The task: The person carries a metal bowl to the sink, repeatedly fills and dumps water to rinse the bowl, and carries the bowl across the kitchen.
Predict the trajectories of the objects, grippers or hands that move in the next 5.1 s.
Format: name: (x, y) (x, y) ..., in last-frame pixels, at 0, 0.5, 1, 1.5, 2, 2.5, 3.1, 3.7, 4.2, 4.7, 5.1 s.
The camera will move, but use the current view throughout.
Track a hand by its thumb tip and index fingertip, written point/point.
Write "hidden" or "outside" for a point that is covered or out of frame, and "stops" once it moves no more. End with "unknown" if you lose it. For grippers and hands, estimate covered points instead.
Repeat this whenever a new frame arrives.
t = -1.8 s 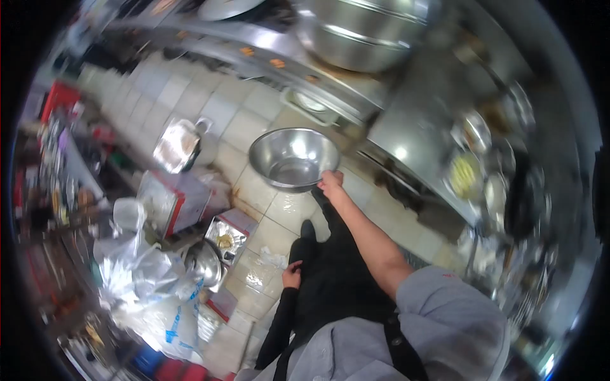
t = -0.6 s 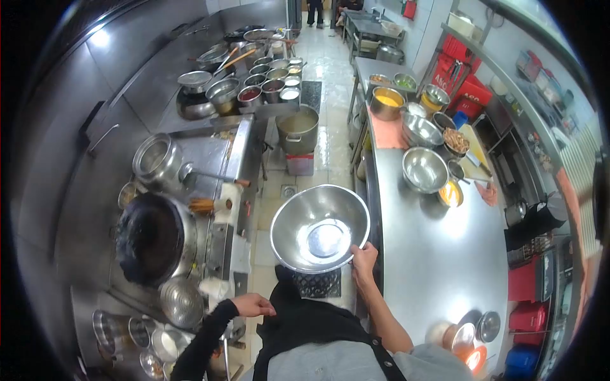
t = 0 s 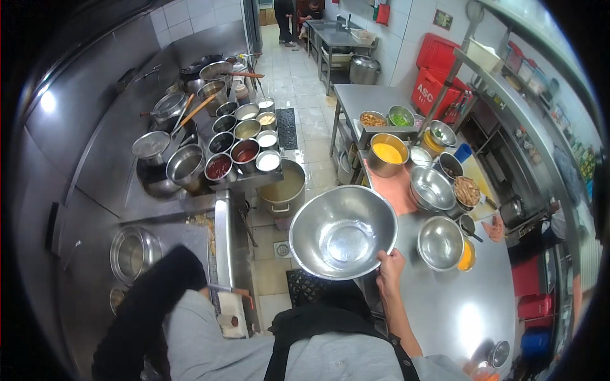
large stainless steel bowl: (344, 219) (334, 122) (332, 63) (334, 48) (318, 35) (289, 34) (293, 33) (294, 29) (299, 24) (317, 17) (327, 16)

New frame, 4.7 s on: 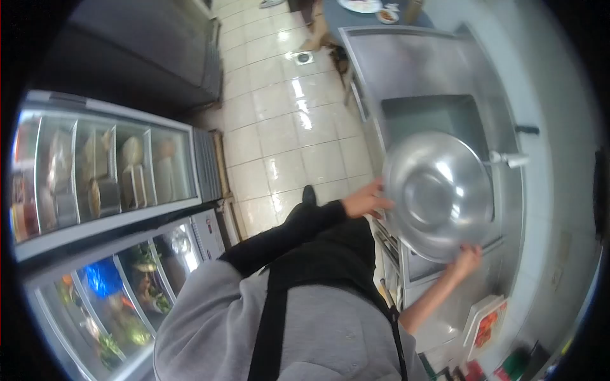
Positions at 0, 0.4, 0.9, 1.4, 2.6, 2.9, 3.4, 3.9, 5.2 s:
large stainless steel bowl: (437, 196) (480, 212) (439, 191) (438, 189) (332, 84) (256, 56) (224, 63) (232, 65) (258, 69)
left hand: (393, 203)/(390, 182) (396, 214)/(402, 209) (415, 173)/(410, 172) (420, 160)/(415, 157) (276, 72)/(278, 66) (212, 74)/(211, 70) (203, 95)/(196, 97) (218, 89)/(212, 90) (256, 90)/(252, 93)
right hand: (464, 244)/(471, 241) (483, 225)/(485, 225) (455, 223)/(457, 223) (451, 225)/(454, 224) (393, 128)/(402, 129) (313, 61)/(315, 56) (260, 44)/(258, 41) (258, 46)/(258, 45) (266, 50)/(268, 49)

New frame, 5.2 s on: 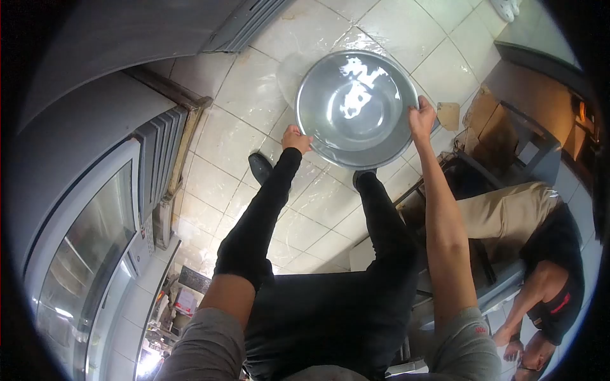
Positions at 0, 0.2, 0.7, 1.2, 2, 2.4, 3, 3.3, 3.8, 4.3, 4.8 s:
large stainless steel bowl: (357, 110) (358, 119) (306, 129) (323, 139) (302, 130) (309, 130) (261, 121) (365, 101) (568, 189) (494, 235) (497, 216)
left hand: (311, 137)/(301, 132) (314, 146)/(306, 144) (278, 168)/(271, 167) (287, 177)/(277, 174) (274, 171)/(270, 166) (284, 172)/(276, 162) (248, 170)/(253, 168) (252, 249)/(252, 248) unknown
right hand: (412, 108)/(418, 110) (413, 115)/(417, 116) (355, 109)/(358, 107) (384, 125)/(391, 126) (345, 104)/(345, 97) (353, 118)/(352, 112) (252, 109)/(262, 99) (372, 84)/(378, 73) (593, 207)/(595, 194) (522, 265)/(525, 254) (522, 256)/(527, 245)

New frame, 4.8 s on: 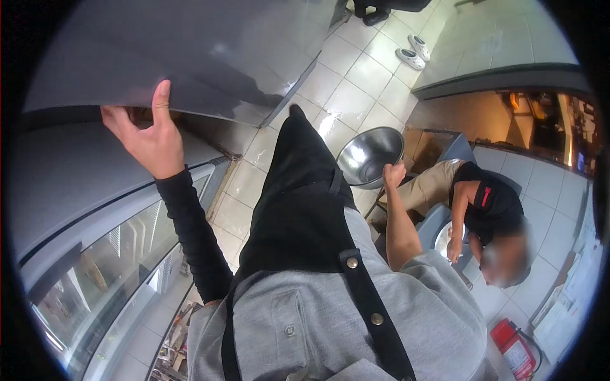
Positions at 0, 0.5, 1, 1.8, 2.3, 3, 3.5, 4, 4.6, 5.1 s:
large stainless steel bowl: (370, 157) (374, 174) (373, 175) (380, 179) (366, 196) (353, 286) outside outside (345, 351) (352, 354)
left hand: (169, 77)/(117, 74) (172, 77)/(115, 76) (175, 79)/(109, 80) (176, 80)/(110, 79) (183, 84)/(103, 90) (299, 224)/(304, 205) (304, 309)/(315, 309) (349, 356)/(350, 356) (361, 345)/(361, 339) (359, 348)/(361, 343)
right hand: (391, 167)/(396, 165) (395, 185)/(398, 184) (393, 186)/(396, 186) (399, 198)/(399, 199) (380, 223)/(380, 224) (346, 315)/(350, 314) outside outside (328, 363)/(329, 365) (337, 363)/(337, 365)

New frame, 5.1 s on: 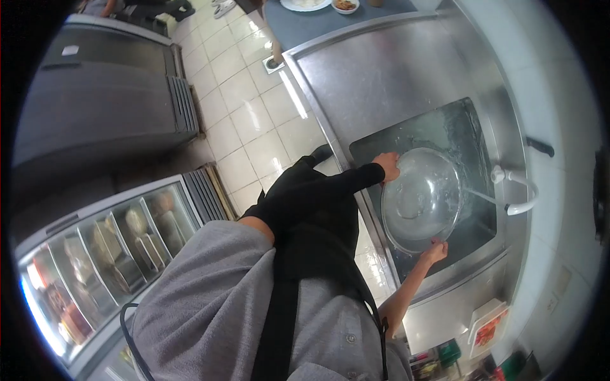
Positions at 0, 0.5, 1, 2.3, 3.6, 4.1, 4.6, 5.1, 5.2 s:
large stainless steel bowl: (422, 200) (397, 215) (257, 223) (254, 192) (255, 185) (346, 257) (467, 276) (432, 225) (429, 222)
left hand: (394, 170)/(395, 164) (341, 195)/(343, 186) (214, 240)/(210, 229) (263, 212)/(262, 214) (276, 213)/(275, 209) (282, 257)/(286, 250) (381, 275)/(385, 267) (406, 219)/(402, 216) (404, 210)/(398, 206)
right hand: (435, 240)/(438, 243) (434, 256)/(439, 265) (332, 230)/(338, 238) (252, 171)/(253, 168) (243, 174)/(243, 169) (392, 308)/(396, 304) (464, 295)/(466, 296) (462, 243)/(462, 243) (457, 242)/(458, 242)

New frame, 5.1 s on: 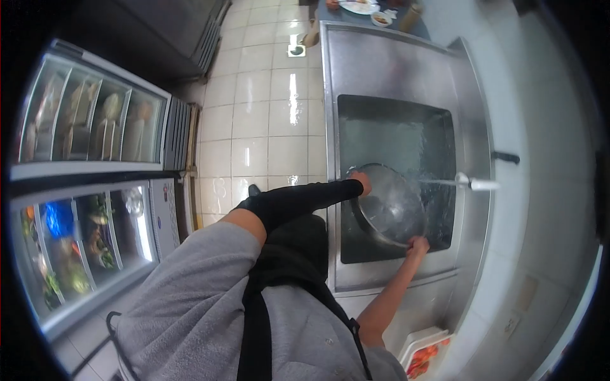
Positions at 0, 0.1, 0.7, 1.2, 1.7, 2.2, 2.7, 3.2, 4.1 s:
large stainless steel bowl: (389, 205) (386, 202) (396, 208) (358, 205) (239, 176) (250, 167) (227, 184) (216, 171) (218, 153)
left hand: (365, 187)/(362, 184) (366, 175)/(361, 173) (363, 179)/(365, 172) (302, 186)/(306, 176) (197, 186)/(194, 178) (229, 185)/(225, 184) (234, 206)/(236, 208) (221, 214)/(220, 212) (256, 338)/(263, 351)
right hand: (415, 238)/(415, 237) (409, 239)/(410, 239) (416, 248)/(418, 249) (408, 249)/(418, 255) (303, 189)/(309, 190) (284, 161)/(284, 159) (223, 165)/(223, 161) (206, 154)/(207, 150) (231, 130)/(233, 124)

